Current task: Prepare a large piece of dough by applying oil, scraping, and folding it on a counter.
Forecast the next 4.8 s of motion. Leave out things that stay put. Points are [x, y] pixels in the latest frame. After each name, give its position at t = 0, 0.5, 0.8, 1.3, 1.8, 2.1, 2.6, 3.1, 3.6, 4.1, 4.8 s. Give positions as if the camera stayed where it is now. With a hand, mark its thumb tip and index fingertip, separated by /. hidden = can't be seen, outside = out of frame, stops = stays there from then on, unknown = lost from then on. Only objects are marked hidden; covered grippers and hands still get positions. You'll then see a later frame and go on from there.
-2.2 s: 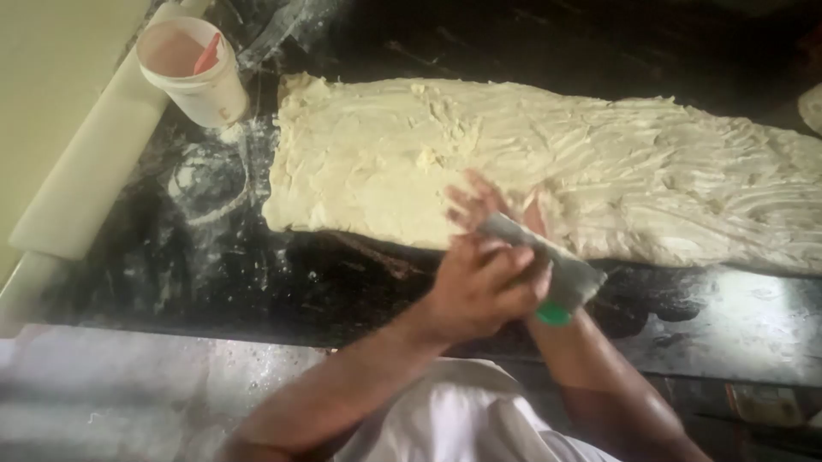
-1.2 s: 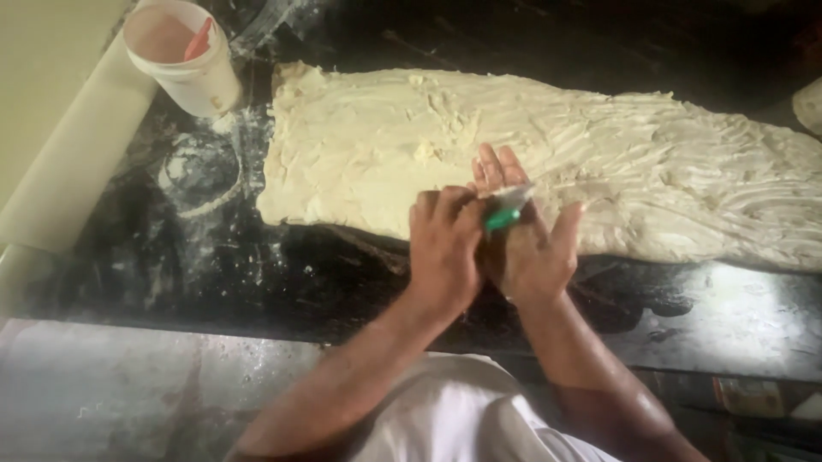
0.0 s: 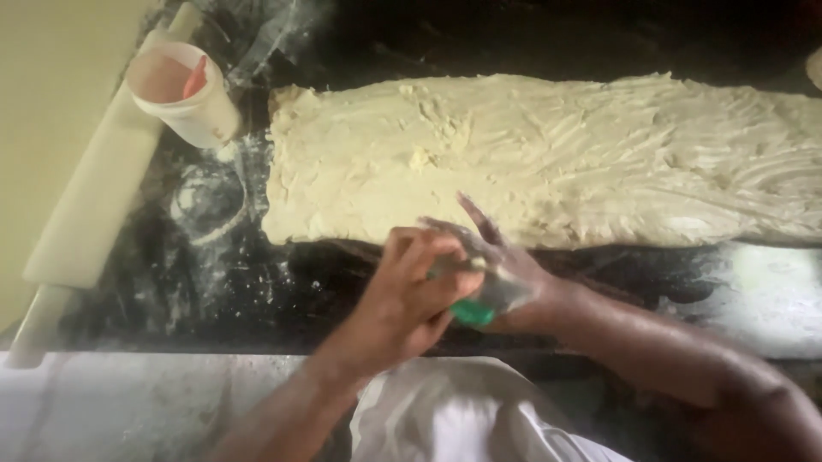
metal dough scraper with green handle: [478, 285] [521, 271] [440, 222] [459, 230] [474, 293] [429, 279] [326, 255] [398, 259] [352, 243] [419, 246] [413, 256]
left hand: [472, 294]/[485, 285] [492, 276]/[499, 257] [428, 237]/[425, 227] [438, 244]/[440, 237] [478, 293]/[465, 288] [435, 280]/[420, 273] [329, 263]/[329, 254] [390, 253]/[395, 239] [345, 248]/[338, 239] [408, 263]/[405, 241] [406, 264]/[406, 254]
right hand: [444, 305]/[425, 282] [450, 285]/[440, 252] [459, 319]/[443, 286] [447, 324]/[451, 308] [647, 192]/[558, 111] [466, 275]/[457, 221] [431, 243]/[436, 221] [429, 214]/[413, 219] [414, 282]/[403, 286] [508, 232]/[406, 231] [416, 304]/[400, 275]

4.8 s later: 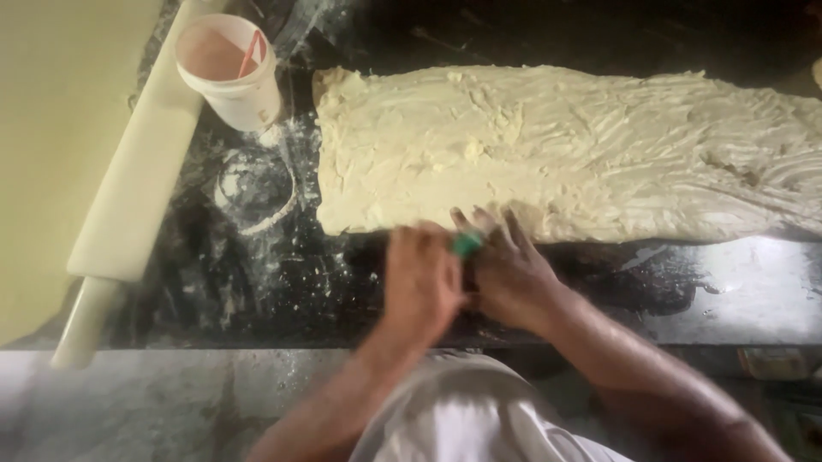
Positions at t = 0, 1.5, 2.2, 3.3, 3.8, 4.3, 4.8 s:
metal dough scraper with green handle: [467, 243] [515, 310] [451, 242] [462, 229] [500, 226] [533, 275] [534, 261]
left hand: [460, 251]/[459, 241] [497, 313]/[511, 304] [444, 249]/[451, 242] [457, 238]/[457, 226] [483, 251]/[487, 225] [517, 285]/[524, 267] [531, 271]/[537, 255]
right hand: [464, 291]/[447, 262] [452, 330]/[440, 302] [507, 216]/[496, 214] [557, 193]/[559, 212] [603, 208]/[497, 159] [570, 168]/[496, 142] [518, 177]/[505, 152]

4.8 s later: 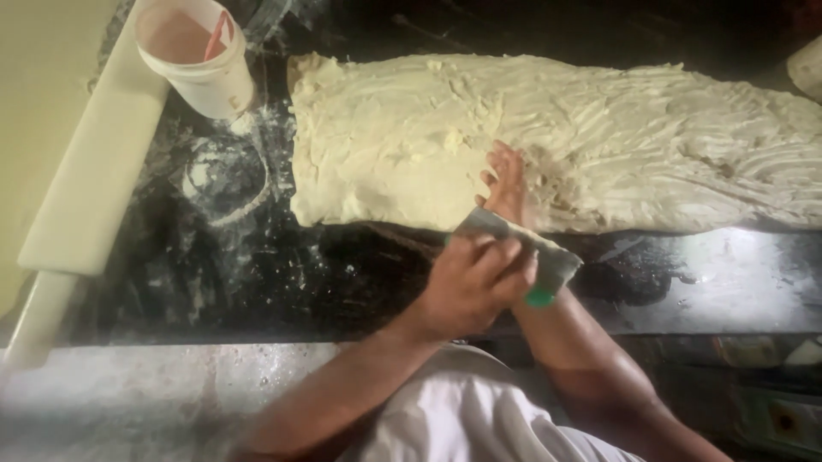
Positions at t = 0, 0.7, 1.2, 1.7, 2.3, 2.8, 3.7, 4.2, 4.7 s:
metal dough scraper with green handle: [527, 258] [516, 262] [469, 228] [435, 233] [278, 236] [238, 281] [567, 277] [736, 327] [574, 290]
left hand: [524, 268]/[530, 252] [500, 281]/[515, 256] [470, 228]/[470, 218] [444, 229]/[448, 223] [302, 232]/[301, 240] [255, 275]/[255, 279] [516, 281]/[508, 269] [611, 304]/[597, 303] [465, 264]/[445, 254]
right hand: [510, 175]/[496, 150] [610, 142]/[560, 111] [676, 154]/[618, 97] [503, 199]/[499, 181] [427, 227]/[437, 183] [488, 206]/[491, 209] [632, 248]/[620, 243] [680, 329]/[639, 313] [644, 296]/[634, 274]

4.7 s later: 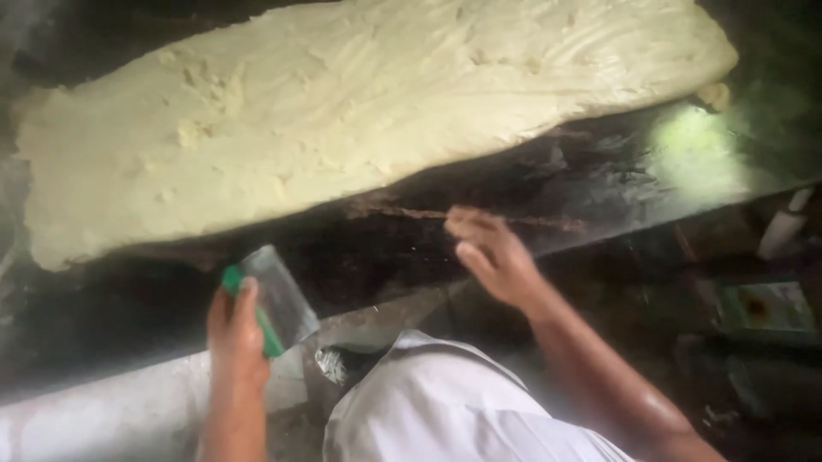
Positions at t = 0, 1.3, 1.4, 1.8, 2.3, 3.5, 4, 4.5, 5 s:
metal dough scraper with green handle: [272, 302] [217, 268] stops
small lump of dough: [714, 96] [714, 96] [714, 96] [680, 118] [491, 227] [453, 251] [442, 233] [446, 207] [438, 217]
right hand: [459, 249]/[452, 227] [671, 148]/[677, 139] [700, 126]/[705, 120] [700, 111]/[693, 125] [499, 248]/[486, 241] [463, 250]/[472, 260] [443, 219]/[431, 220] [543, 182]/[536, 179] [572, 174]/[562, 173]

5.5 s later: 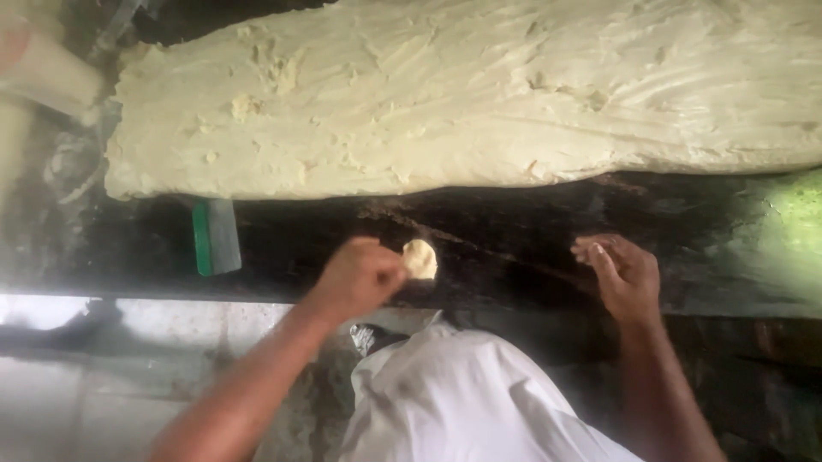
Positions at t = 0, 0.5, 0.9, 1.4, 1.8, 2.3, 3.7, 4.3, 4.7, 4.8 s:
small lump of dough: [419, 259] [414, 256] [421, 284] [417, 291] [413, 297] [495, 255] hidden [535, 257] stops
left hand: [413, 279]/[408, 275] [397, 227]/[381, 223] [426, 317]/[429, 271] [520, 294]/[526, 255] [406, 311]/[410, 305] [455, 274]/[470, 264] [648, 385]/[684, 292] [541, 254]/[523, 252] [617, 338]/[627, 269] [632, 361]/[656, 292]
right hand: [593, 245]/[584, 240] [588, 238]/[580, 233] [595, 243]/[583, 238] [621, 240]/[605, 233] [598, 241]/[584, 239] [523, 279]/[508, 250] [523, 234]/[554, 175] [540, 258]/[626, 154] [500, 283]/[493, 229] [487, 293]/[469, 244]

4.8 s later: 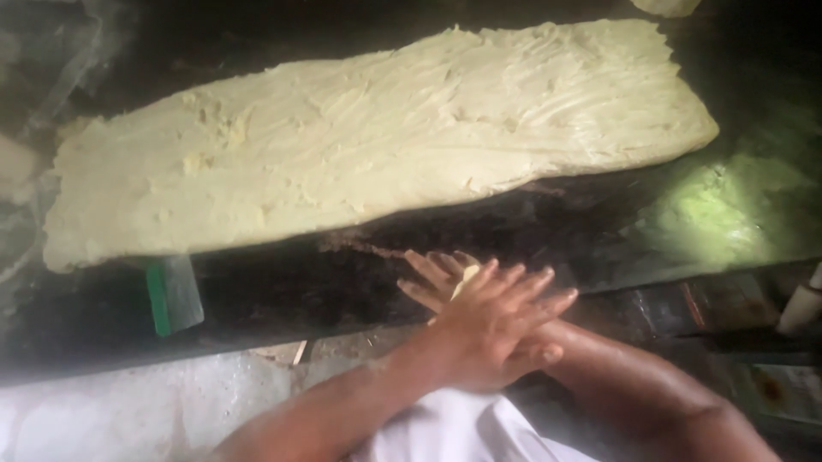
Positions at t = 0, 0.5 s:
left hand: [556, 352]/[563, 292] [444, 279]/[451, 268]
right hand: [431, 326]/[407, 283] [435, 360]/[425, 334]

